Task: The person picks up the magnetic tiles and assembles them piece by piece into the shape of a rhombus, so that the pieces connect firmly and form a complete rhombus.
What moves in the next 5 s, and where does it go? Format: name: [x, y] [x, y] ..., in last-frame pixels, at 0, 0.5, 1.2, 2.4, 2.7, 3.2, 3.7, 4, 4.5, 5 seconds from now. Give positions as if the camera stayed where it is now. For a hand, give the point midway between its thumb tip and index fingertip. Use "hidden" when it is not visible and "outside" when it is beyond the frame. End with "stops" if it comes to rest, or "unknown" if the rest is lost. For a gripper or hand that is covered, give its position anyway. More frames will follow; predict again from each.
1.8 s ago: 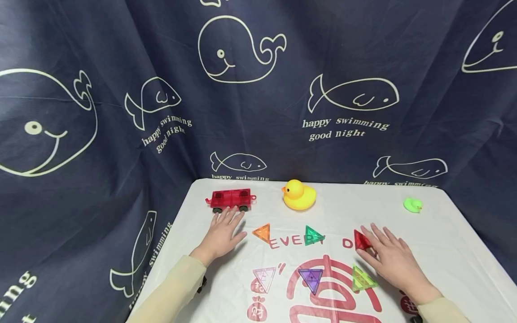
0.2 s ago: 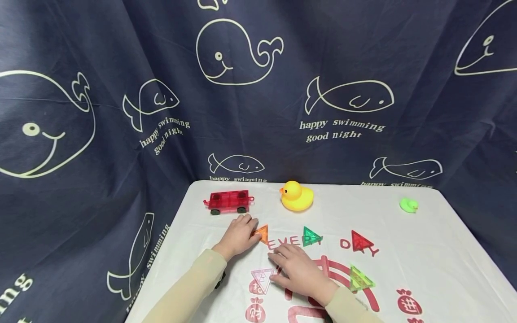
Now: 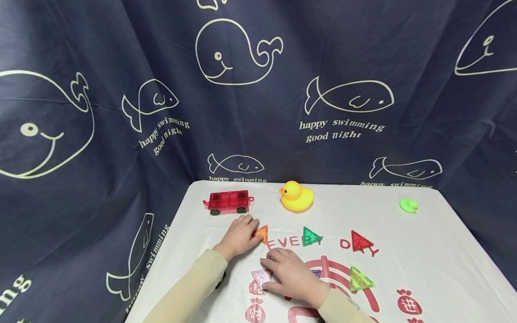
orange triangular magnetic tile: [263, 234] [263, 234] [262, 234] [254, 236] [253, 237] [252, 238] [251, 235] [253, 235] [257, 237] [262, 236]
pink triangular magnetic tile: [261, 278] [260, 279] [261, 280] [269, 263] [271, 258] [272, 251] [272, 247] [273, 246] [272, 245] [271, 243]
left hand: [265, 232] [270, 234] [271, 236] [261, 238] [260, 240] [261, 241] [261, 238] [261, 237] [263, 243] [267, 241]
right hand: [266, 274] [261, 283] [265, 284] [274, 266] [275, 262] [276, 255] [277, 252] [278, 250] [276, 247] [274, 245]

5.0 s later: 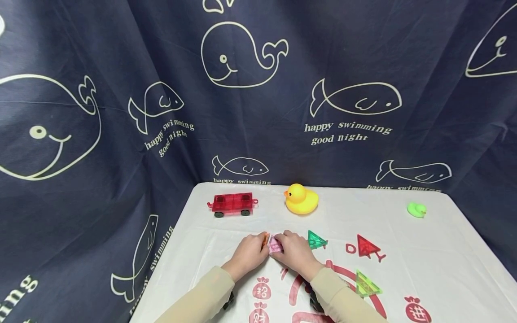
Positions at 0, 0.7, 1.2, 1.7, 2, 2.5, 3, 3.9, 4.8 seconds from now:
dark green triangular magnetic tile: [315, 240] [315, 240] [315, 240] [313, 238] [315, 239] [315, 240] [315, 239] [307, 238] [291, 237]
right hand: [278, 248] [279, 247] [288, 243] [315, 239] [318, 243] [318, 244] [318, 243] [314, 241] [297, 241]

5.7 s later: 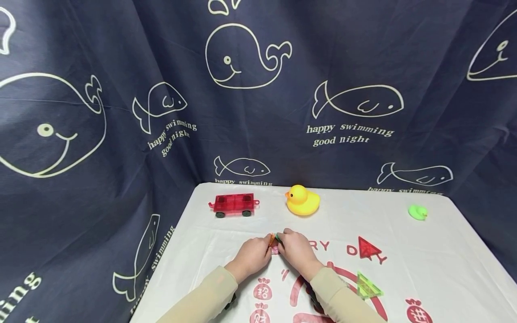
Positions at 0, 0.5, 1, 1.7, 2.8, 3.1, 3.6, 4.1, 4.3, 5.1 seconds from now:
purple triangular magnetic tile: [315, 285] [315, 285] [315, 285] [315, 285] [316, 285] [316, 285] [317, 285] [314, 281] [312, 277] [303, 267]
red triangular magnetic tile: [368, 248] [368, 248] [368, 248] [368, 248] [370, 247] [369, 247] [370, 247] [365, 247] [359, 249] [338, 256]
left hand: [275, 242] [275, 243] [275, 243] [280, 257] [324, 290] [324, 292] [324, 293] [321, 287] [318, 284] [310, 274]
right hand: [283, 243] [283, 243] [285, 244] [321, 240] [375, 247] [371, 248] [369, 248] [363, 248] [359, 251] [336, 257]

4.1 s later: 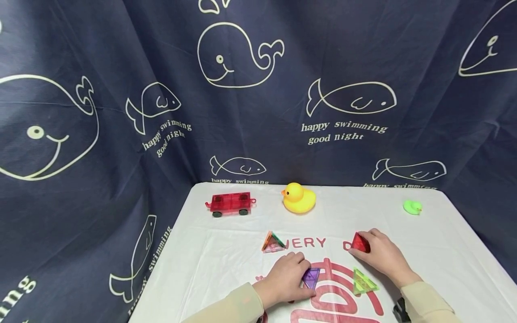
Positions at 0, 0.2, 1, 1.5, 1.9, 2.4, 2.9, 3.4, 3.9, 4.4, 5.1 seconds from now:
purple triangular magnetic tile: [311, 278] [308, 274] [300, 265] [299, 261] [299, 258] [300, 256] [301, 257] [301, 257] [304, 253] [309, 250] [309, 251]
red triangular magnetic tile: [360, 243] [354, 245] [334, 252] [327, 254] [324, 255] [325, 255] [325, 255] [325, 256] [323, 256] [319, 254] [319, 255]
left hand: [318, 284] [314, 280] [307, 271] [306, 265] [308, 260] [310, 260] [312, 261] [308, 270] [306, 264] [311, 262] [312, 261]
right hand: [359, 244] [355, 247] [332, 253] [326, 256] [323, 258] [324, 258] [324, 258] [324, 258] [322, 258] [317, 255] [317, 254]

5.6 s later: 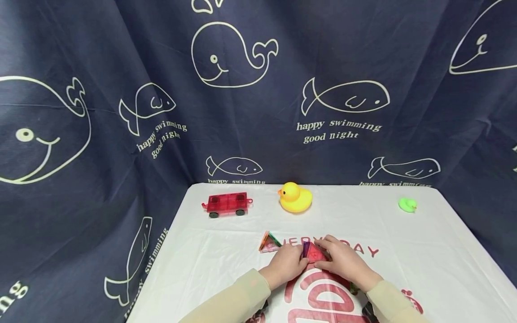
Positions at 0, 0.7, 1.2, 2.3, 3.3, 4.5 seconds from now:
lime green triangular magnetic tile: [355, 289] [357, 280] [360, 278] [359, 277] [349, 256] [336, 244]
right hand: [319, 255] [349, 271] [353, 279] [356, 279] [348, 257] [341, 244]

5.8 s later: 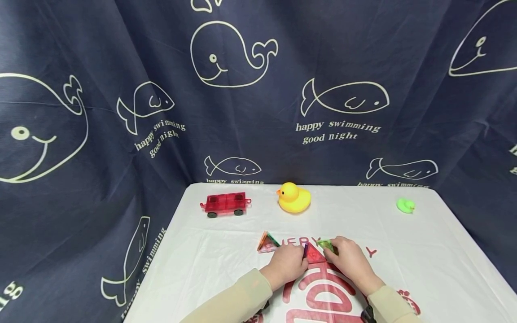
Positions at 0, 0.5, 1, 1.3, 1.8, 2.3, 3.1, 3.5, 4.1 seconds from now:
left hand: [307, 261] [309, 261] [310, 260] [311, 262] [310, 260] [311, 255] [296, 264] [277, 247] [257, 233]
right hand: [333, 253] [330, 253] [326, 254] [325, 255] [323, 255] [321, 250] [331, 252] [331, 244] [326, 243]

